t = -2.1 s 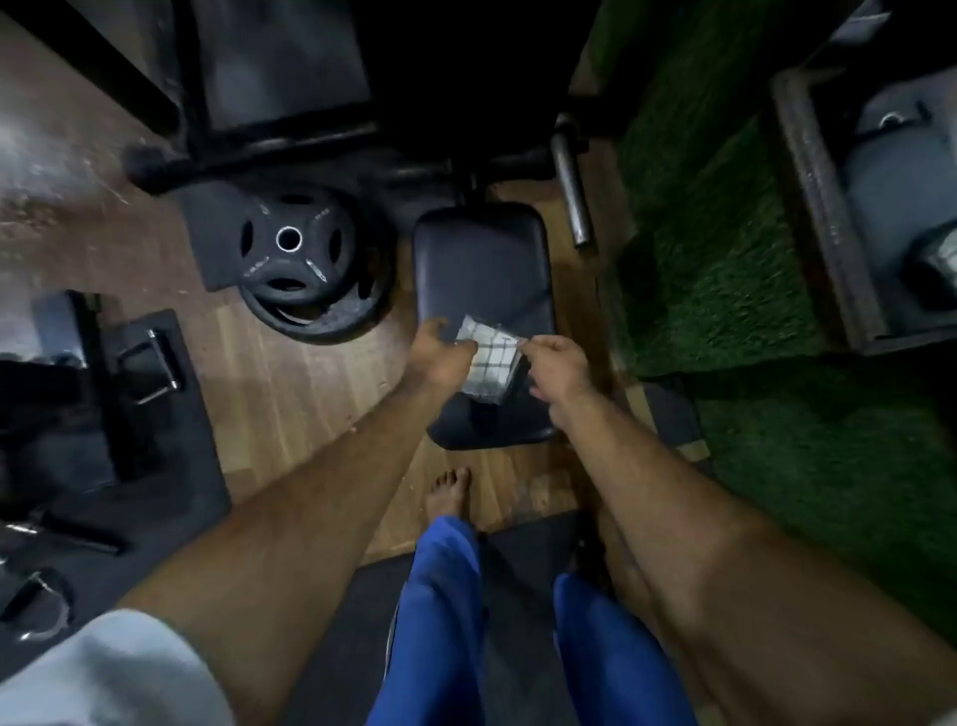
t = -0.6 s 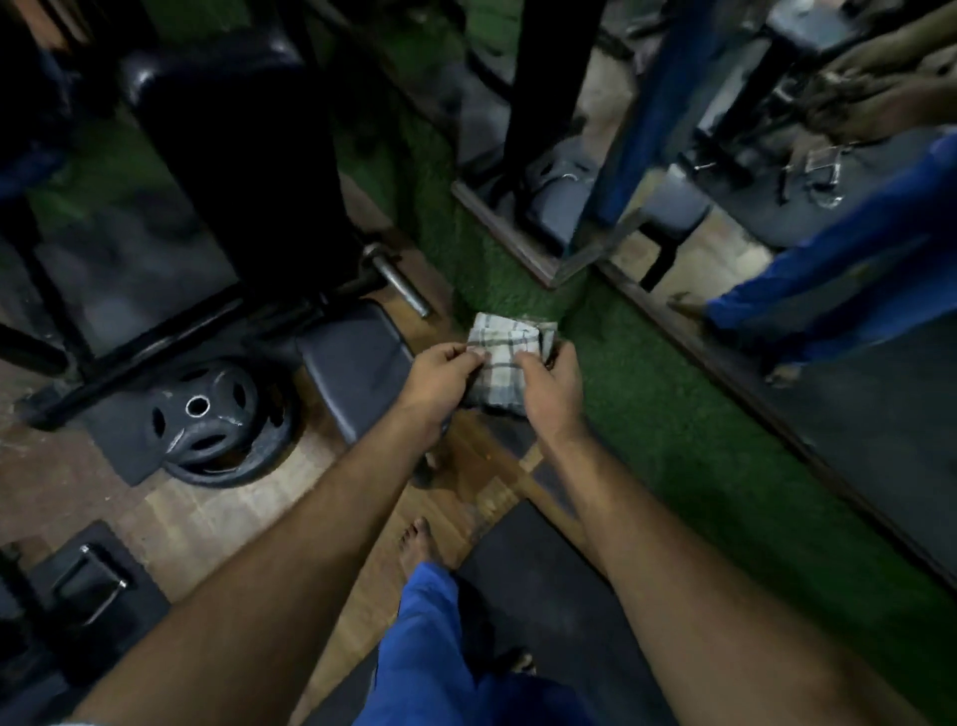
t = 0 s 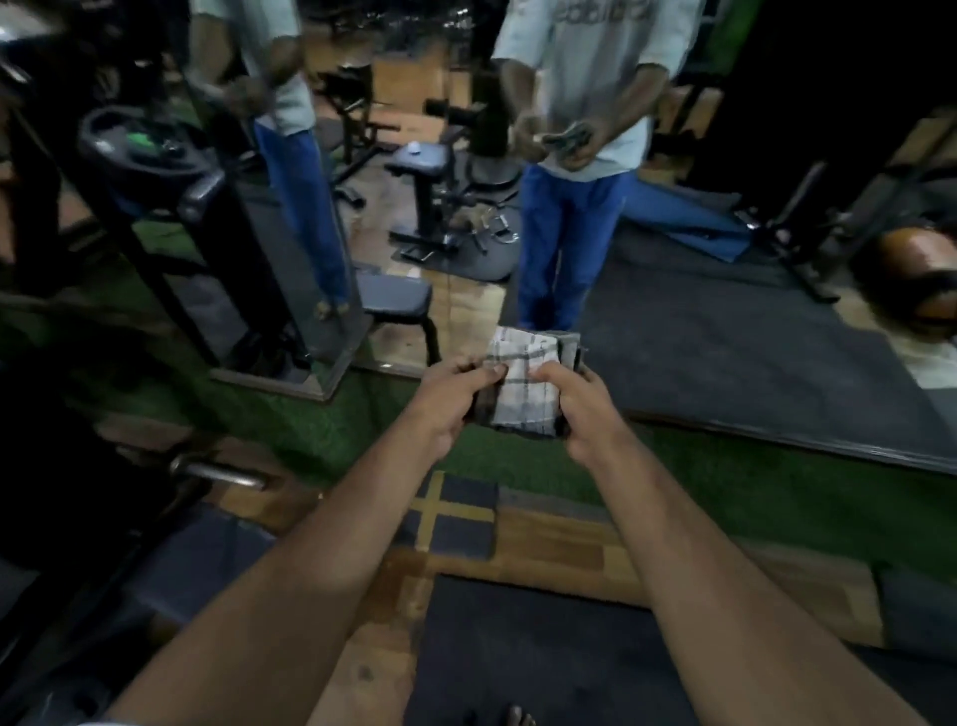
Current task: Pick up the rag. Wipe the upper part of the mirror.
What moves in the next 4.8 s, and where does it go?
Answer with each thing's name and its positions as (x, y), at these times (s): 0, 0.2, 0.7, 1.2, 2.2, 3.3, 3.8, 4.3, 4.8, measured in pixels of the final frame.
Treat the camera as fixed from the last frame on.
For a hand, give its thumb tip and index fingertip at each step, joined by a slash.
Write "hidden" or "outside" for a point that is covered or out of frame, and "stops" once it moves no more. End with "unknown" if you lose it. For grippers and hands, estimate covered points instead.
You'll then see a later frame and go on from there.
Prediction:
checkered cloth rag: (526, 382) (637, 392) outside outside outside hidden hidden hidden outside
left hand: (505, 375)/(506, 374) (612, 377)/(612, 375) outside outside outside unknown
right hand: (522, 375)/(526, 365) (645, 393)/(648, 373) outside outside outside unknown

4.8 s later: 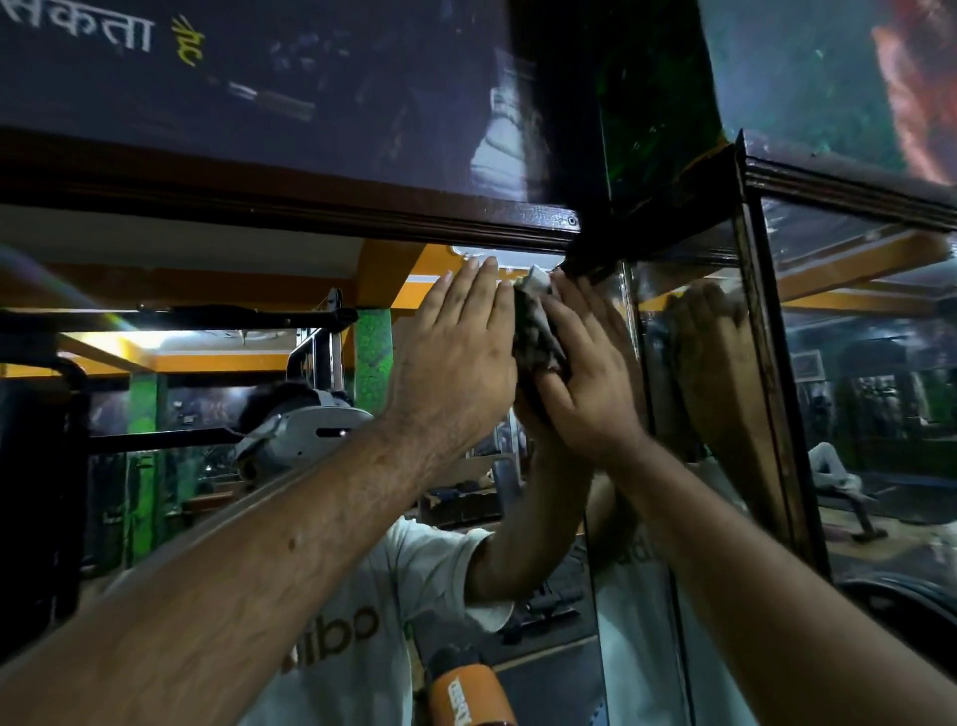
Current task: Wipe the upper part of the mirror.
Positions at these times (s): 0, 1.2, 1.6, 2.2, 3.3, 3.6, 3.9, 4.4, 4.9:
checkered cloth rag: (540, 326) (534, 302) (512, 299) (519, 287) (418, 292) (382, 274) (382, 278) (308, 350) (362, 321)
left hand: (503, 336)/(496, 274) (450, 333)/(448, 268) (444, 331)/(439, 266) (401, 341)/(387, 263) (343, 365)/(332, 270) (277, 347)/(256, 259) (231, 349)/(222, 270) (247, 366)/(235, 295) (220, 373)/(217, 283)
right hand: (541, 358)/(550, 290) (537, 295)/(554, 244) (518, 303)/(522, 246) (521, 282)/(542, 231) (413, 296)/(440, 233) (378, 280)/(400, 212) (388, 291)/(397, 220) (320, 371)/(302, 296) (372, 337)/(378, 267)

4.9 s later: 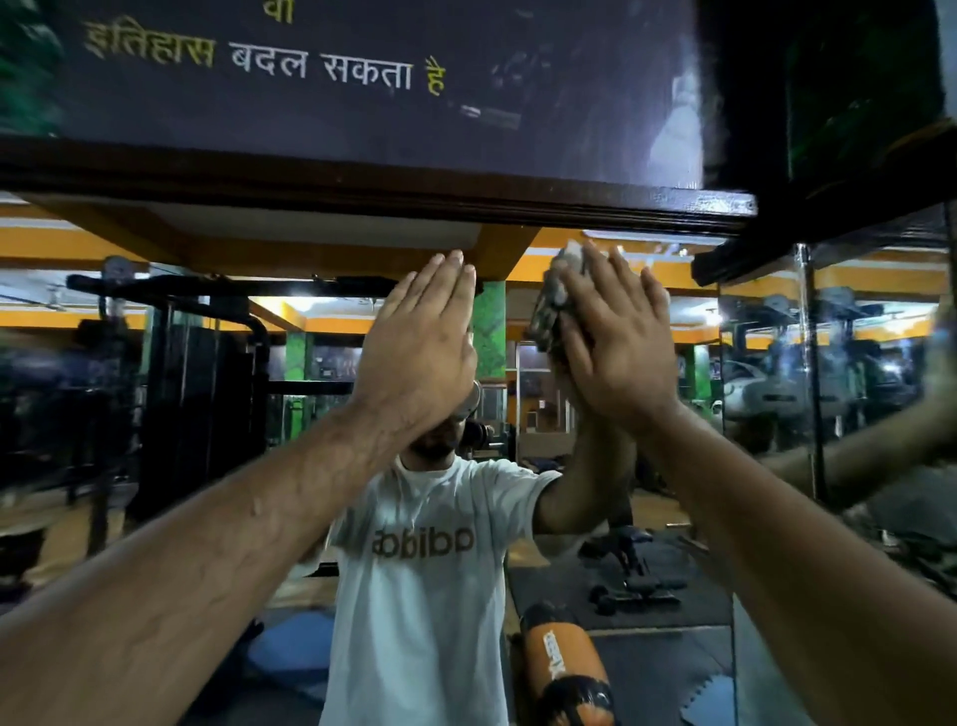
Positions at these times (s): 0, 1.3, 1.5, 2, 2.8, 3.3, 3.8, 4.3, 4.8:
checkered cloth rag: (558, 298) (415, 307) (457, 289) (384, 315) (369, 248) (284, 310) (291, 315) (253, 259) (225, 259)
left hand: (465, 333)/(460, 267) (359, 324)/(348, 267) (362, 342)/(357, 283) (323, 333)/(330, 283) (262, 311)/(261, 253) (234, 335)/(239, 274) (177, 339)/(197, 277) (162, 304)/(149, 234) (134, 308)/(125, 242)
right hand: (568, 311)/(572, 253) (429, 328)/(416, 270) (451, 311)/(469, 249) (388, 338)/(390, 277) (365, 266)/(391, 206) (293, 339)/(292, 268) (292, 337)/(310, 267) (237, 291)/(264, 225) (232, 281)/(228, 210)

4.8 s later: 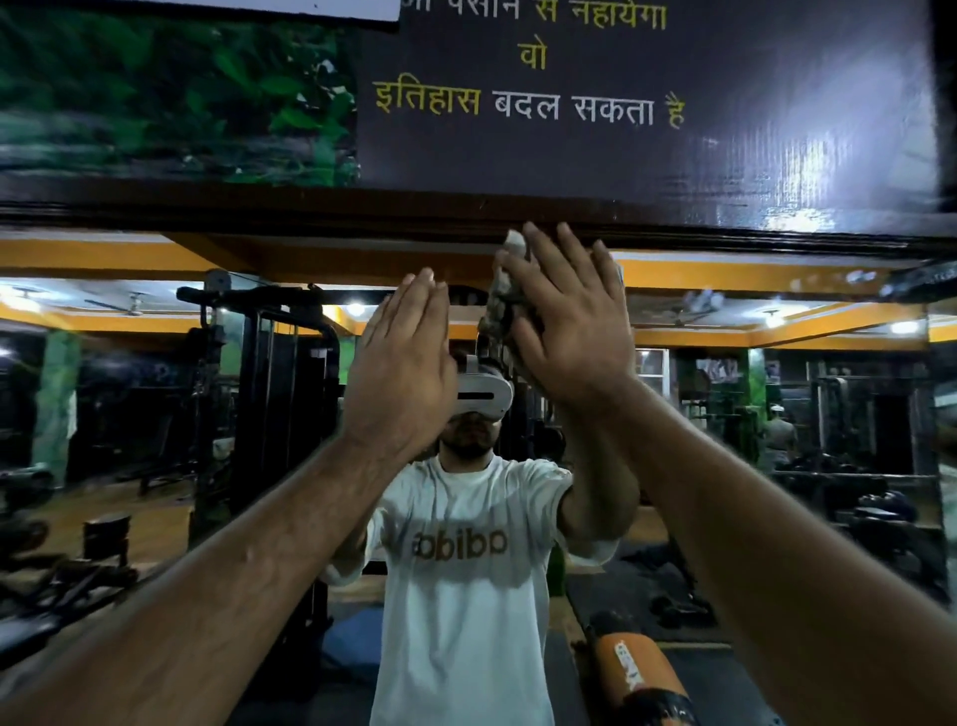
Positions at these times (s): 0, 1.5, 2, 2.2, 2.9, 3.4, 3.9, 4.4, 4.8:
checkered cloth rag: (508, 292) (403, 315) (392, 280) (348, 332) (338, 357) (303, 291) (289, 272) (233, 350) (226, 350)
left hand: (443, 339)/(433, 279) (346, 340)/(341, 272) (302, 352)/(298, 288) (289, 356)/(288, 293) (263, 374)/(263, 312) (241, 325)/(231, 263) (213, 344)/(194, 279) (176, 363)/(169, 298) (144, 371)/(143, 308)
right hand: (518, 312)/(512, 247) (378, 340)/(400, 276) (365, 293)/(403, 237) (338, 359)/(351, 290) (324, 381)/(355, 316) (282, 307)/(314, 248) (271, 293)/(302, 236) (221, 382)/(233, 318) (217, 376)/(239, 311)

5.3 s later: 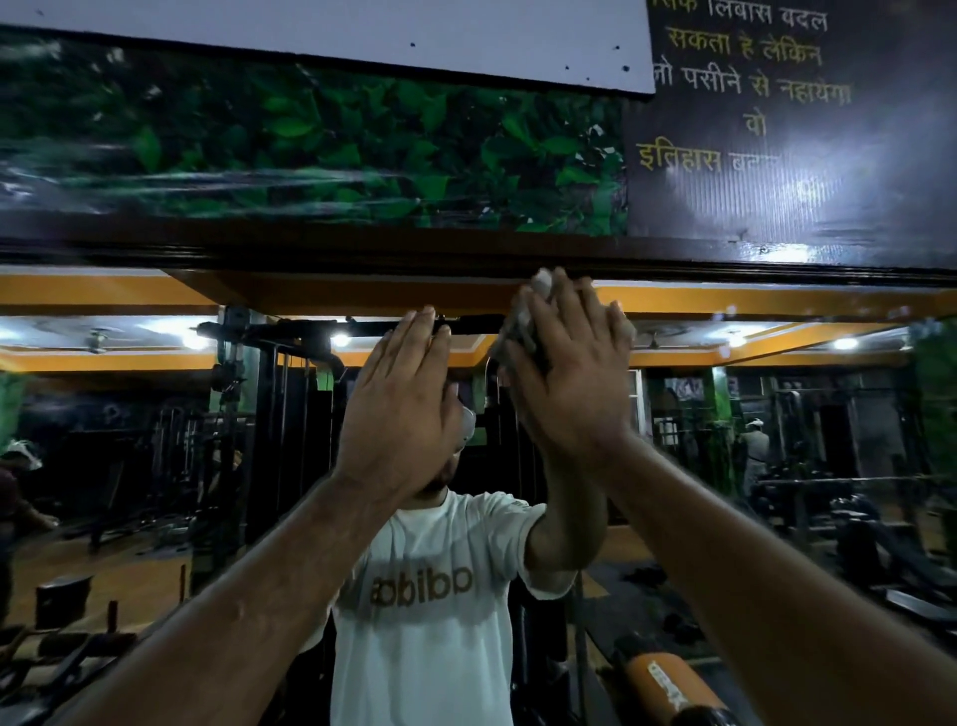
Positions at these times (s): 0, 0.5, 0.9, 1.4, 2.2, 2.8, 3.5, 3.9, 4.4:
checkered cloth rag: (528, 322) (480, 334) (500, 358) (427, 403) (424, 325) (345, 310) (310, 353) (287, 370) (220, 392)
left hand: (452, 380)/(438, 326) (401, 404)/(392, 346) (402, 413)/(393, 349) (385, 437)/(368, 367) (318, 388)/(308, 332) (241, 377)/(242, 319) (180, 422)/(189, 358) (170, 424)/(153, 350) (154, 427)/(149, 348)
right hand: (512, 340)/(529, 286) (476, 348)/(493, 294) (486, 375)/(516, 323) (421, 438)/(426, 375) (412, 342)/(441, 287) (332, 328)/(359, 274) (284, 367)/(337, 313) (262, 388)/(306, 330) (206, 428)/(219, 359)

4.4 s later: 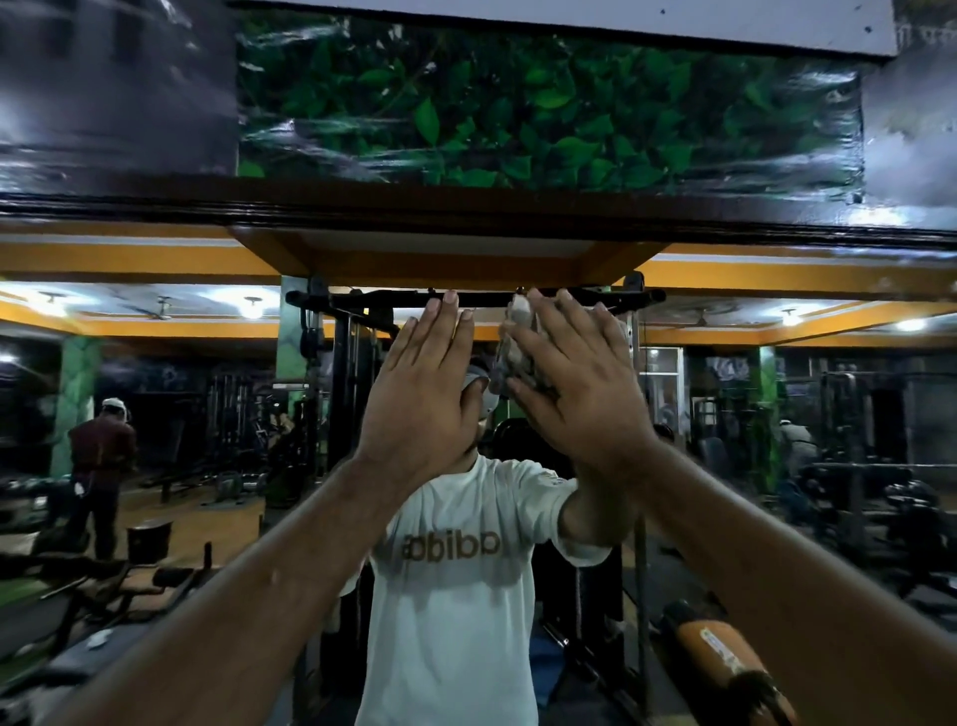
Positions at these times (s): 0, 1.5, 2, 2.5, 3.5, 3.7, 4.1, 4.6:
checkered cloth rag: (519, 344) (428, 330) (424, 262) (347, 307) (395, 326) (331, 369) (315, 334) (327, 251)
left hand: (480, 373)/(461, 304) (373, 349)/(366, 299) (309, 322)/(300, 272) (283, 364)/(282, 308) (262, 375)/(236, 299) (263, 379)/(239, 305) (224, 348)/(233, 300) (192, 322)/(193, 264)
right hand: (511, 376)/(514, 315) (417, 362)/(430, 293) (400, 276)/(440, 220) (339, 337)/(358, 270) (375, 349)/(417, 290) (325, 404)/(328, 332) (311, 368)/(311, 295) (314, 270)/(346, 209)

